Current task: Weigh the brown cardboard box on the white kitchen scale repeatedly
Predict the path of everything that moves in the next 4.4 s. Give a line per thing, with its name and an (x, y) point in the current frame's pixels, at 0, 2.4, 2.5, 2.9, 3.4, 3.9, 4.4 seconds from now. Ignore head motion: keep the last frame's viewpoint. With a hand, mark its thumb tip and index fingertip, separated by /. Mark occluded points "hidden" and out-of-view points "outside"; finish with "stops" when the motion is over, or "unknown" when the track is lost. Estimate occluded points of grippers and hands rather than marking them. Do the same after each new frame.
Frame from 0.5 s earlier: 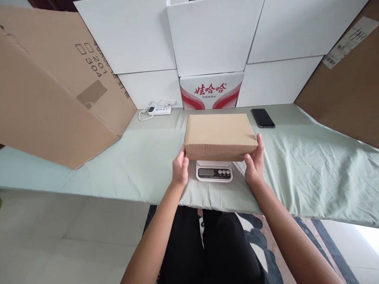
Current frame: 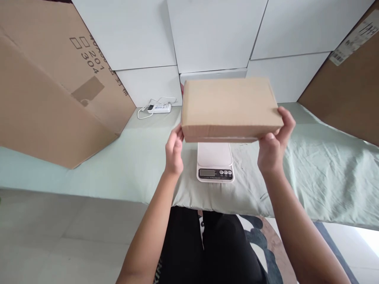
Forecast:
small brown cardboard box: (230, 109) (215, 120) (215, 120) (214, 117) (214, 117) (217, 115) (222, 137)
left hand: (179, 138)/(187, 123) (186, 126)/(192, 124) (186, 126)/(192, 124) (184, 126)/(190, 121) (183, 126)/(189, 122) (188, 136)/(190, 123) (190, 156)/(188, 139)
right hand: (260, 136)/(273, 110) (236, 125)/(235, 114) (235, 125)/(235, 115) (231, 127)/(243, 110) (230, 128)/(242, 110) (236, 131)/(250, 109) (244, 153)/(254, 132)

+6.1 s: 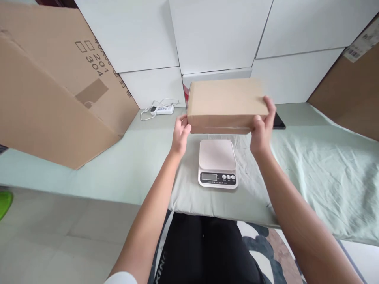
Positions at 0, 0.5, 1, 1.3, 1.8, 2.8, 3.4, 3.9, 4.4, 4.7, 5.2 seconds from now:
small brown cardboard box: (227, 105) (217, 121) (217, 121) (217, 121) (224, 125) (225, 134) (220, 116) (218, 122) (217, 122) (221, 115) (227, 138)
left hand: (190, 129)/(190, 119) (191, 128)/(191, 125) (179, 124)/(185, 122) (189, 126)/(194, 123) (189, 144)/(193, 131) (184, 151)/(188, 134) (193, 130)/(195, 122) (191, 129)/(191, 123) (189, 129)/(195, 126) (192, 132)/(195, 120) (187, 162)/(192, 144)
right hand: (247, 123)/(258, 102) (233, 127)/(240, 113) (241, 127)/(246, 113) (235, 130)/(243, 112) (248, 147)/(262, 120) (265, 151)/(272, 123) (244, 130)/(252, 108) (242, 129)/(247, 112) (234, 132)/(243, 116) (239, 131)/(253, 109) (253, 160)/(265, 135)

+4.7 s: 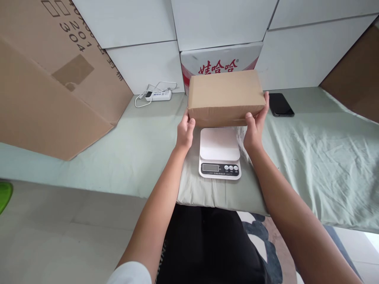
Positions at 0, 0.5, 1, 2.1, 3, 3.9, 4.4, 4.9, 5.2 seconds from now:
small brown cardboard box: (226, 99) (232, 125) (230, 121) (225, 107) (235, 127) (222, 108) (229, 100) (231, 124) (233, 124)
left hand: (193, 117)/(195, 104) (187, 152)/(192, 131) (186, 143)/(192, 125) (195, 116)/(198, 111) (185, 151)/(194, 136) (191, 116)/(196, 111) (193, 121)/(196, 108) (187, 146)/(193, 132) (186, 144)/(193, 131)
right hand: (246, 117)/(263, 91) (261, 149)/(276, 121) (260, 143)/(279, 111) (242, 115)/(253, 96) (257, 162)/(283, 125) (240, 118)/(254, 95) (251, 123)/(268, 92) (250, 160)/(279, 119) (254, 162)/(280, 119)

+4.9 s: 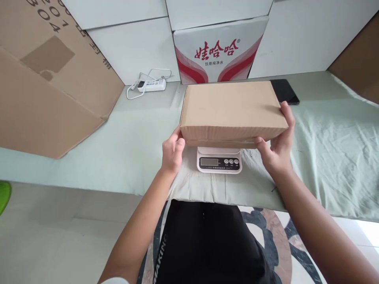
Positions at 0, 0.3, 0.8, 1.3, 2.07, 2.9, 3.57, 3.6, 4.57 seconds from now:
small brown cardboard box: (232, 114) (234, 113) (238, 77) (226, 96) (243, 109) (236, 82) (227, 88) (227, 88) (222, 96)
left hand: (183, 140)/(190, 124) (182, 137)/(191, 123) (183, 104)/(194, 97) (186, 107)/(192, 104) (187, 146)/(191, 123) (176, 106)/(185, 98) (185, 106)/(189, 97) (185, 106)/(188, 97) (186, 103)/(190, 103)
right hand: (252, 153)/(287, 106) (257, 155)/(288, 106) (264, 111)/(290, 58) (247, 106)/(260, 84) (257, 157)/(306, 102) (282, 107)/(285, 64) (257, 107)/(267, 79) (258, 107)/(267, 79) unknown

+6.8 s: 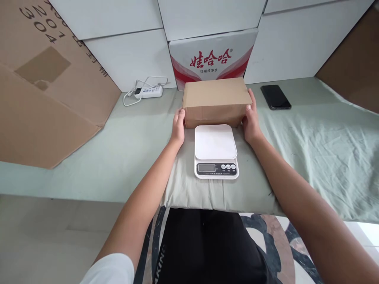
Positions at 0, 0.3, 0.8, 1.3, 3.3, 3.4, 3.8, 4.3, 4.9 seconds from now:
small brown cardboard box: (216, 103) (216, 102) (216, 102) (222, 102) (211, 100) (211, 101) (211, 94) (224, 122) (232, 76)
left hand: (182, 107)/(188, 106) (159, 104)/(158, 95) (183, 112)/(190, 106) (177, 131)/(184, 114) (174, 107)/(175, 101) (181, 109)/(182, 103) (186, 108)/(186, 101) (188, 146)/(191, 130) (165, 114)/(179, 94)
right hand: (248, 109)/(246, 88) (303, 99)/(301, 87) (248, 109)/(244, 92) (256, 124)/(262, 88) (241, 111)/(253, 88) (235, 114)/(246, 89) (232, 110)/(247, 83) (246, 149)/(269, 114) (262, 117)/(292, 64)

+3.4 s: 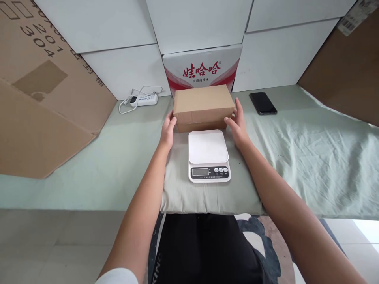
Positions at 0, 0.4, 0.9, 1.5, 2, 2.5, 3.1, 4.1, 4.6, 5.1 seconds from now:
small brown cardboard box: (203, 108) (202, 102) (214, 127) (218, 88) (206, 108) (207, 109) (205, 100) (213, 121) (205, 107) (207, 110)
left hand: (174, 116)/(176, 110) (179, 116)/(179, 109) (181, 151)/(184, 136) (158, 123)/(172, 103) (174, 117)/(182, 108) (169, 115)/(177, 109) (174, 122)/(178, 108) (166, 142)/(177, 124) (171, 116)/(182, 113) (166, 115)/(181, 113)
right hand: (225, 120)/(235, 97) (221, 117)/(234, 92) (236, 152)/(254, 120) (245, 124)/(266, 79) (226, 116)/(235, 96) (227, 117)/(236, 99) (227, 123)/(241, 90) (252, 136)/(245, 115) unknown

